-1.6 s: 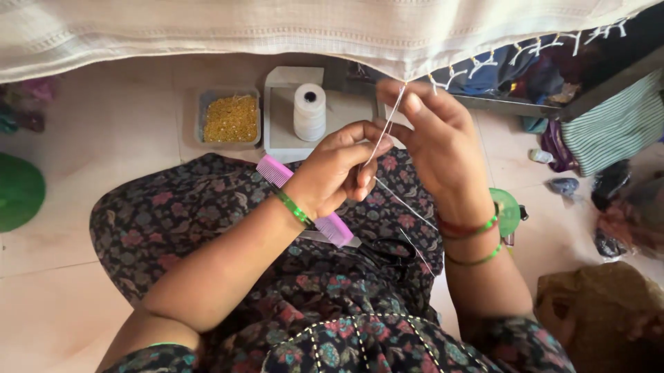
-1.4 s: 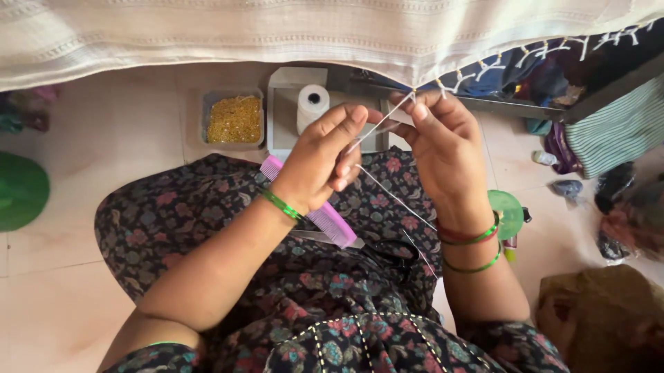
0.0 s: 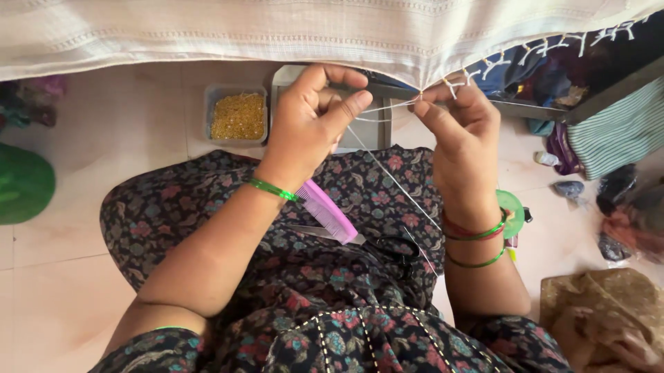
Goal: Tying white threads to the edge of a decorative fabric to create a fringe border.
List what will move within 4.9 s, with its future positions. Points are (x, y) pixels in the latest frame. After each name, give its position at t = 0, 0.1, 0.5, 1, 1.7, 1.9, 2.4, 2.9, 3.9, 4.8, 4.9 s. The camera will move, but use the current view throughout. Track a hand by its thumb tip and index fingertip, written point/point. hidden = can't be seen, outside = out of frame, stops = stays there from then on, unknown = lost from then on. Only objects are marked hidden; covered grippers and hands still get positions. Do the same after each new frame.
black-handled scissors: (365, 240) (365, 240) (365, 240) (365, 240) (365, 240) (365, 240) (365, 240) (366, 242) (460, 157) (349, 251) (349, 251)
length of white thread: (376, 161) (373, 157) (379, 170) (390, 163) (390, 161) (384, 176) (361, 183) (369, 175) (368, 177) (351, 180) (357, 181)
left hand: (366, 96)/(362, 88) (363, 91)/(356, 79) (371, 112)/(370, 102) (373, 95)/(370, 99) (374, 136)/(371, 139) (355, 144)/(350, 147) (336, 123)/(332, 128) (341, 106)/(339, 110) (344, 111)/(341, 117) (348, 126)/(345, 130) (348, 128)/(345, 133)
right hand: (422, 107)/(428, 100) (421, 107)/(427, 100) (418, 110)/(421, 103) (395, 126)/(400, 125) (426, 112)/(428, 107) (421, 119)/(415, 117) (439, 197)/(440, 187) (421, 288)/(412, 266) (453, 217)/(493, 205) (411, 98)/(412, 76) (417, 79)/(416, 76)

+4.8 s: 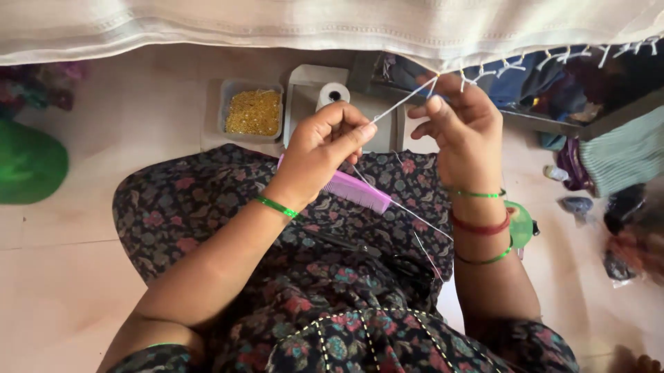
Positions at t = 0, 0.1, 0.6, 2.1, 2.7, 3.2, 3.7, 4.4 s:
length of white thread: (368, 184) (374, 186) (427, 167) (409, 189) (409, 177) (418, 184) (436, 120) (438, 121)
left hand: (370, 132)/(366, 135) (369, 133)/(366, 138) (426, 125)/(431, 94) (411, 88)/(415, 76) (427, 121)/(429, 115) (409, 123)/(424, 113) (421, 123)/(423, 117) (419, 123)/(420, 121)
right hand: (433, 108)/(435, 86) (440, 90)/(439, 87) (443, 129)/(446, 129) (449, 64)/(448, 67) (437, 110)/(444, 108) (452, 125)/(466, 112) (452, 127)/(449, 125) (450, 136)/(447, 136)

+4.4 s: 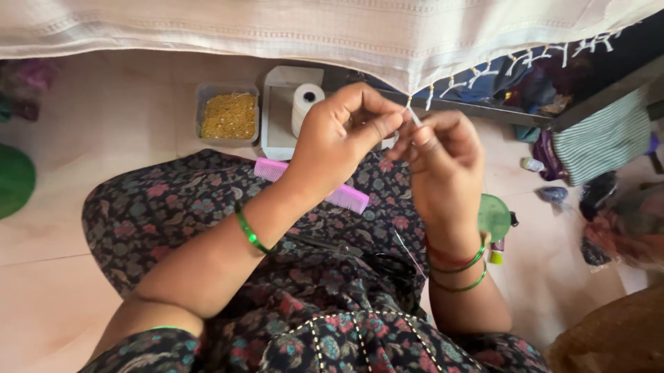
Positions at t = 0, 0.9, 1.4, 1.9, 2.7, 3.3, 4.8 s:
black-handled scissors: (349, 251) (349, 251) (349, 251) (349, 251) (384, 265) (403, 272) (356, 228)
length of white thread: (414, 116) (410, 172) (400, 107) (403, 112) (400, 126) (426, 168) (364, 186)
left hand: (395, 119)/(396, 116) (388, 91)/(399, 76) (400, 128)/(399, 119) (400, 122)/(398, 115) (384, 97)/(386, 91) (399, 78)/(398, 79) (346, 153)/(353, 156)
right hand: (426, 130)/(423, 131) (413, 79)/(402, 61) (421, 112)/(423, 103) (406, 126)/(407, 125) (416, 164)/(410, 155) (431, 316)/(426, 293) (359, 208)/(366, 142)

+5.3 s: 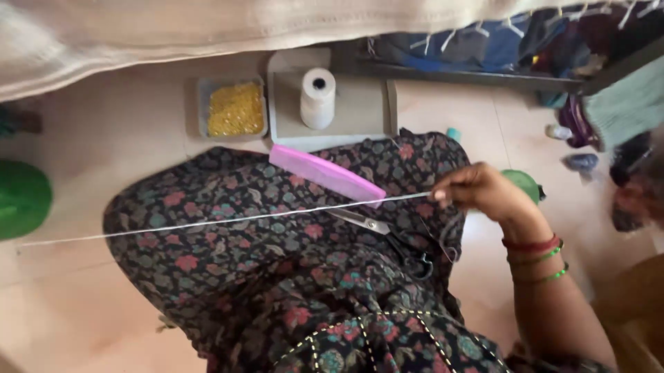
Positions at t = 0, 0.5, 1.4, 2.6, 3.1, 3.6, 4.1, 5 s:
white thread spool: (317, 98) (317, 98) (317, 98) (317, 98) (315, 95) (222, 128) (147, 154) (128, 152)
length of white thread: (259, 217) (282, 215) (291, 218) (332, 227) (332, 216) (339, 228) (326, 229) (361, 221)
right hand: (438, 198)/(431, 196) (477, 175)/(476, 168) (444, 224)/(438, 218) (623, 124)/(614, 124) (551, 179)/(549, 180) (548, 175)/(544, 173) (525, 161)/(521, 159) (516, 174)/(512, 171)

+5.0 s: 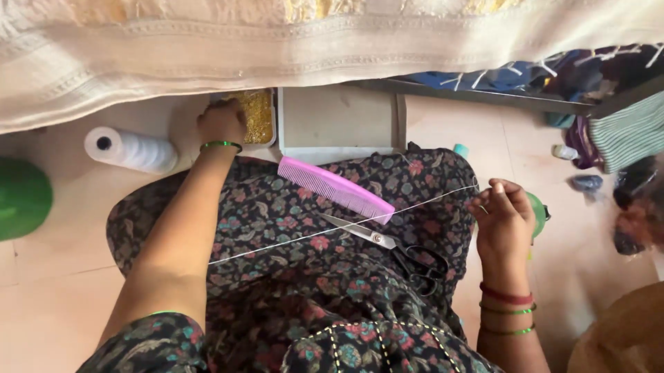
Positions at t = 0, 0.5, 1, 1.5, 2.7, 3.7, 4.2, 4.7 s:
length of white thread: (348, 226) (309, 229) (322, 233) (346, 230) (138, 298) (423, 99) (392, 94) (408, 99)
left hand: (242, 114)/(236, 110) (296, 107)/(293, 100) (364, 153)/(377, 144) (385, 163)/(398, 158) (396, 95)/(398, 97) (382, 114)/(379, 91) (374, 138)/(379, 140) (360, 159)/(361, 159)
right hand: (499, 187)/(495, 183) (426, 162)/(422, 156) (391, 170)/(395, 162) (403, 175)/(414, 160) (414, 99)/(422, 89) (461, 162)/(465, 160) (513, 146)/(521, 131) (471, 132)/(463, 132)

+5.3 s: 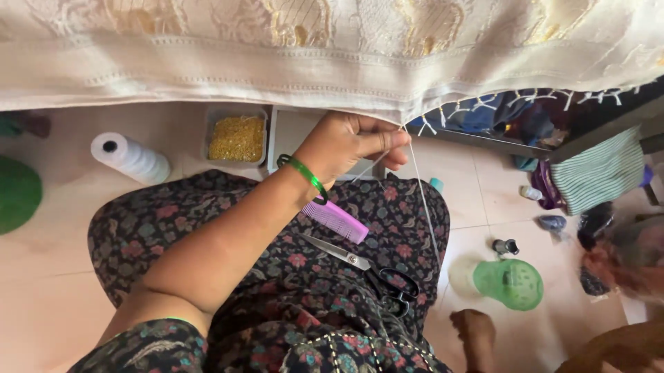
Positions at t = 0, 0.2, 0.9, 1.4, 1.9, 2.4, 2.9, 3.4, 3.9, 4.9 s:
length of white thread: (424, 202) (418, 211) (400, 198) (405, 186) (447, 170) (443, 156) (384, 126) (386, 120) (389, 112) (387, 121)
left hand: (399, 138)/(406, 138) (396, 133)/(402, 132) (391, 134)/(396, 132) (392, 133)/(395, 134) (348, 124)/(344, 123) (358, 134)/(362, 136) (376, 138)/(380, 137) (361, 138)/(374, 115) (365, 127)/(379, 110) (368, 124)/(380, 111)
right hand: (455, 315)/(455, 323) (436, 336)/(442, 345) (498, 230)/(503, 214) (456, 182)/(457, 172) outside unknown

